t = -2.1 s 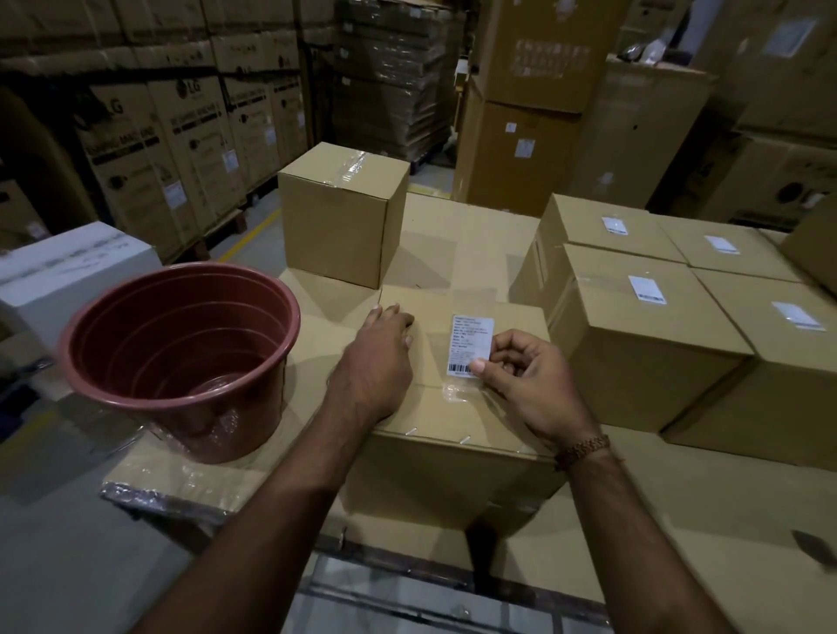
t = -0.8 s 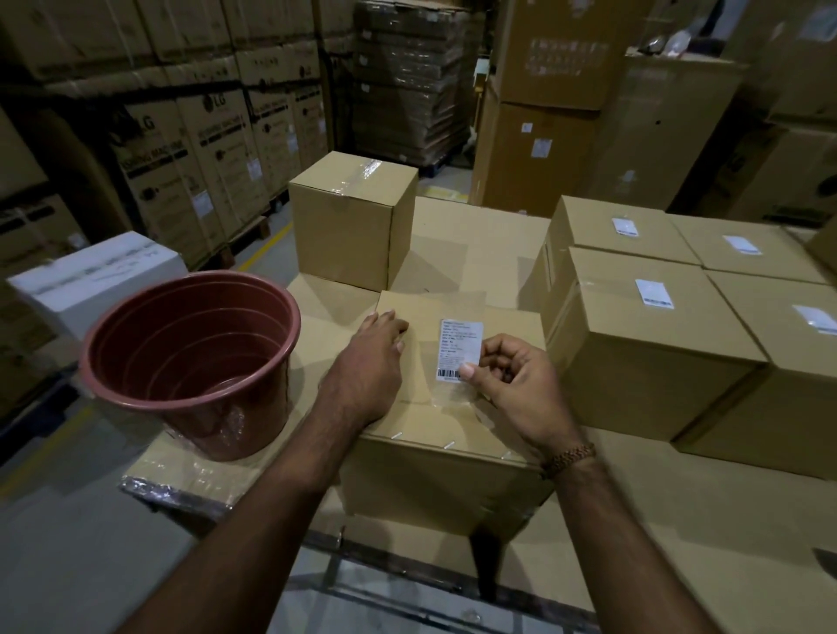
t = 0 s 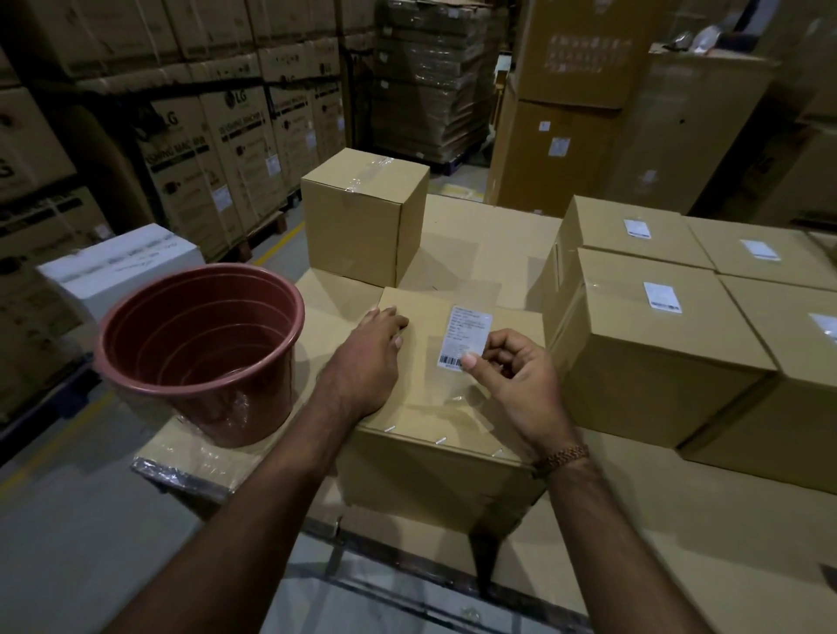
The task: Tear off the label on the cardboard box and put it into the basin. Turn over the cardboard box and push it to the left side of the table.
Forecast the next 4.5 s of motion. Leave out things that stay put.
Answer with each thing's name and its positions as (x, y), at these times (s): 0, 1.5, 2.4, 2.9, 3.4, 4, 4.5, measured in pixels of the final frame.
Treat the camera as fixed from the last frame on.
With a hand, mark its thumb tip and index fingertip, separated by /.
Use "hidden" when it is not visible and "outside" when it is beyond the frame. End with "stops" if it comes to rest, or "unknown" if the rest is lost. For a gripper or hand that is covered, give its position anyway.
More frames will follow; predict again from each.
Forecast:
white barcode label: (464, 340) (244, 309) (226, 379) stops
brown cardboard box: (445, 412) (445, 412) (445, 412) (445, 412) (444, 403) (445, 405) (459, 369)
left hand: (392, 335)/(403, 317) (133, 279)/(131, 253) (159, 284)/(165, 264) (239, 285)/(248, 257) (372, 369)/(356, 358) (371, 368)/(368, 363) (384, 350)/(373, 302)
right hand: (462, 358)/(470, 350) (231, 311)/(241, 303) (232, 306)/(245, 298) (269, 310)/(283, 306) (430, 369)/(482, 340) (373, 324)/(411, 281) (408, 271)/(482, 220)

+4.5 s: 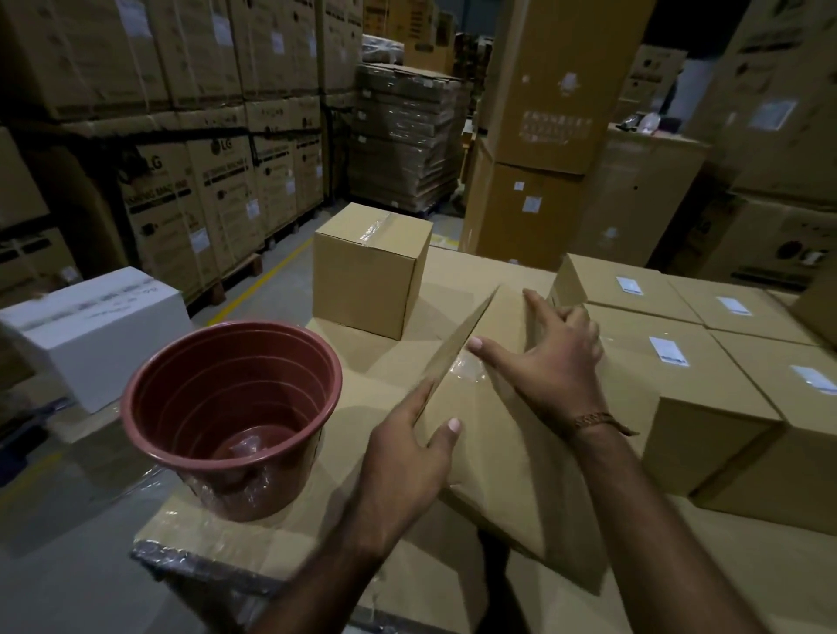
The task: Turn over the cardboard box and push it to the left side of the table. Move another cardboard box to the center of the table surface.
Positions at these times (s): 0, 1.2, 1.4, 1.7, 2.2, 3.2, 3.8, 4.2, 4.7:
brown cardboard box: (517, 431) (436, 378) (414, 366) (397, 344) (358, 322) (351, 311) (337, 311) stops
left hand: (455, 417)/(437, 367) (413, 362)/(417, 340) (377, 338)/(374, 323) (341, 308)/(331, 289) (295, 293)/(282, 273) (282, 280)/(275, 263) (306, 254)/(296, 236) (448, 297)/(438, 275) (704, 392)/(679, 357)
right hand: (473, 337)/(531, 287) (502, 376)/(505, 357) (474, 360)/(478, 343) (438, 340)/(442, 323) (389, 322)/(391, 301) (374, 309)/(381, 292) (391, 307)/(416, 291) (492, 352)/(498, 337) (772, 427)/(765, 400)

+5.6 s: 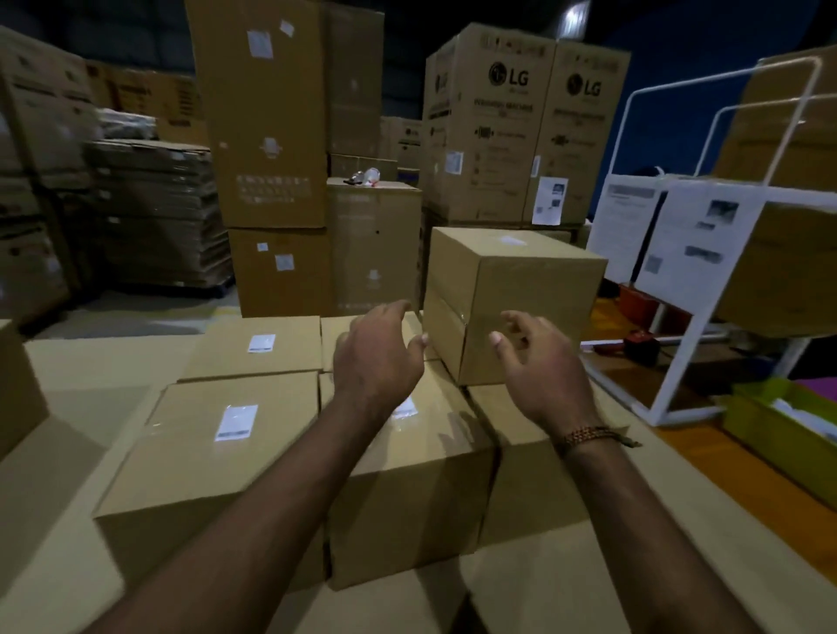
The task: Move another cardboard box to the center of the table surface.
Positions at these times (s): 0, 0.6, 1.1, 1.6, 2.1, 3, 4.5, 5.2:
brown cardboard box: (510, 301) (501, 306) (486, 311) (398, 284) (199, 352) outside outside outside
white barcode label: (513, 241) (513, 241) (499, 237) (384, 193) outside hidden outside outside
left hand: (427, 330)/(405, 296) (507, 292)/(473, 234) (470, 291)/(442, 236) (307, 275)/(252, 185) outside unknown
right hand: (497, 331)/(506, 309) (554, 266)/(604, 230) (539, 284)/(571, 250) (426, 277)/(478, 229) (40, 395)/(167, 306) unknown

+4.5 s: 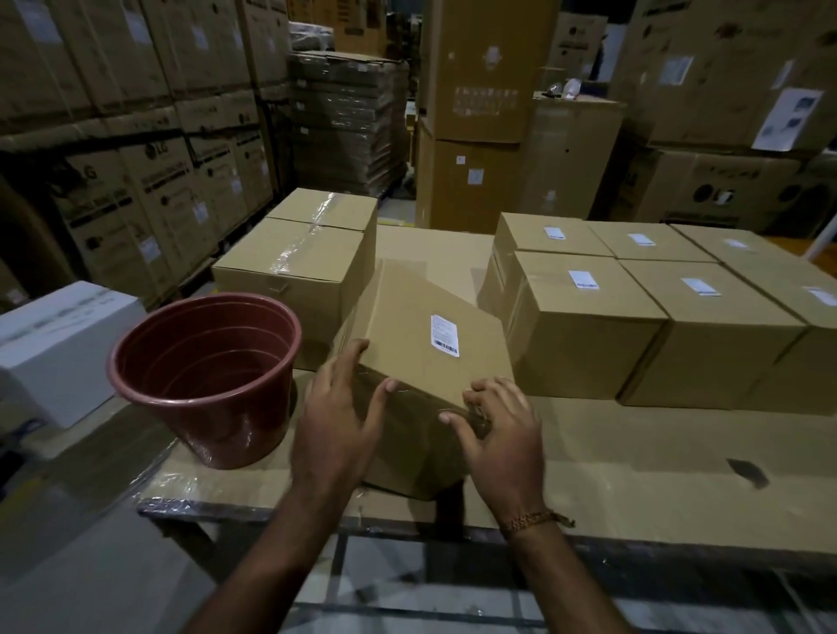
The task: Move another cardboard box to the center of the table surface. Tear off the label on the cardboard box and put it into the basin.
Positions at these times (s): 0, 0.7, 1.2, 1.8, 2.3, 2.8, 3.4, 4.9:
brown cardboard box: (418, 379) (434, 389) (437, 379) stops
left hand: (390, 380)/(364, 339) (382, 382)/(369, 359) (401, 332)/(411, 313) (403, 339)/(412, 310) (392, 333)/(383, 313) stops
right hand: (447, 416)/(467, 405) (458, 393)/(462, 399) (472, 347)/(470, 349) (452, 322)/(443, 314) (454, 318)/(442, 319) (444, 315)/(443, 320) (442, 320)/(444, 322) (442, 337)/(444, 314)

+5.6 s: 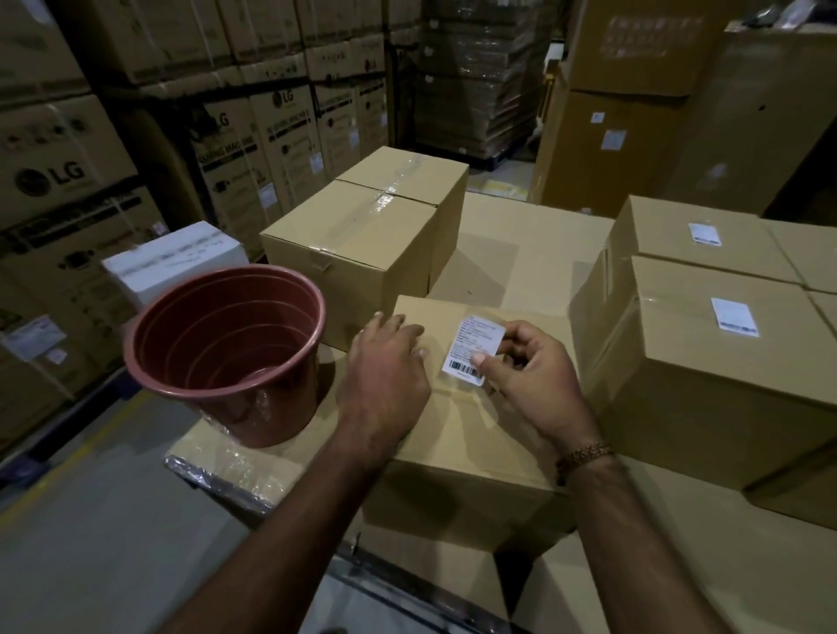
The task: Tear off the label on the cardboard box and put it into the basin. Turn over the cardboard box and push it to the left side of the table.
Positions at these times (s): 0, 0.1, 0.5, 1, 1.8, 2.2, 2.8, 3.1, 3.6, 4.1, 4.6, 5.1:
brown cardboard box: (471, 425) (471, 425) (471, 425) (471, 425) (471, 425) (471, 425) (484, 412) (487, 415) (474, 392) (483, 391) (490, 375) (493, 305)
white barcode label: (472, 349) (461, 337) (302, 295) (228, 334) (233, 382) (233, 382) (233, 382) (233, 382) (233, 382) hidden hidden hidden
left hand: (418, 349)/(417, 323) (397, 330)/(394, 306) (216, 267)/(210, 248) (159, 274)/(155, 253) (228, 269)/(227, 245) (324, 303)/(329, 273) (364, 371)/(368, 355) (367, 381)/(363, 367) (372, 389)/(366, 377) (409, 384)/(402, 342) (417, 375)/(419, 337) (417, 249)/(417, 221)
right hand: (476, 356)/(483, 338) (463, 343)/(465, 331) (316, 288)/(311, 288) (232, 333)/(251, 302) (277, 305)/(295, 292) (370, 322)/(396, 291) (333, 474)/(372, 351) (361, 455)/(351, 396) (466, 416)/(464, 368) (560, 431)/(579, 390) (529, 433)/(573, 386) (524, 328)/(559, 290)

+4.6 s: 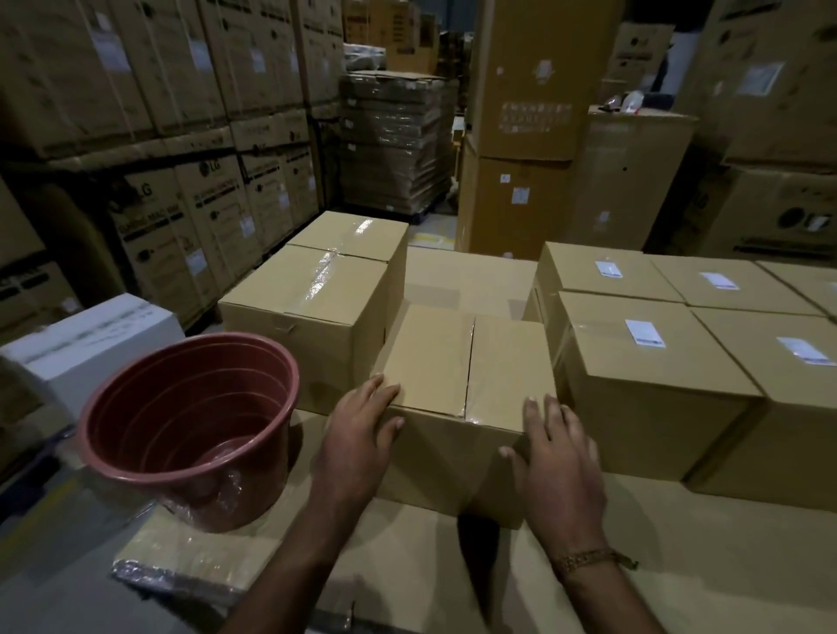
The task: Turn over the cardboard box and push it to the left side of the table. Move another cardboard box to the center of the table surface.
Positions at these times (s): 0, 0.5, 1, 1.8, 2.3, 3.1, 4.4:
brown cardboard box: (462, 412) (454, 348) (445, 296) (438, 277) (438, 271) (475, 282) (475, 282)
brown cardboard box: (647, 383) (647, 383) (647, 383) (647, 383) (647, 383) (647, 383) (615, 386)
left hand: (399, 421)/(396, 384) (383, 303)/(380, 279) (388, 267)/(384, 243) (387, 275)/(385, 263) (409, 258)/(404, 239) (611, 338)/(601, 316) (592, 359)/(580, 365)
right hand: (507, 459)/(536, 410) (484, 364)/(508, 327) (478, 293)/(484, 275) (477, 274)/(481, 259) (474, 275)/(490, 254) (690, 362)/(680, 355) (698, 409)/(698, 390)

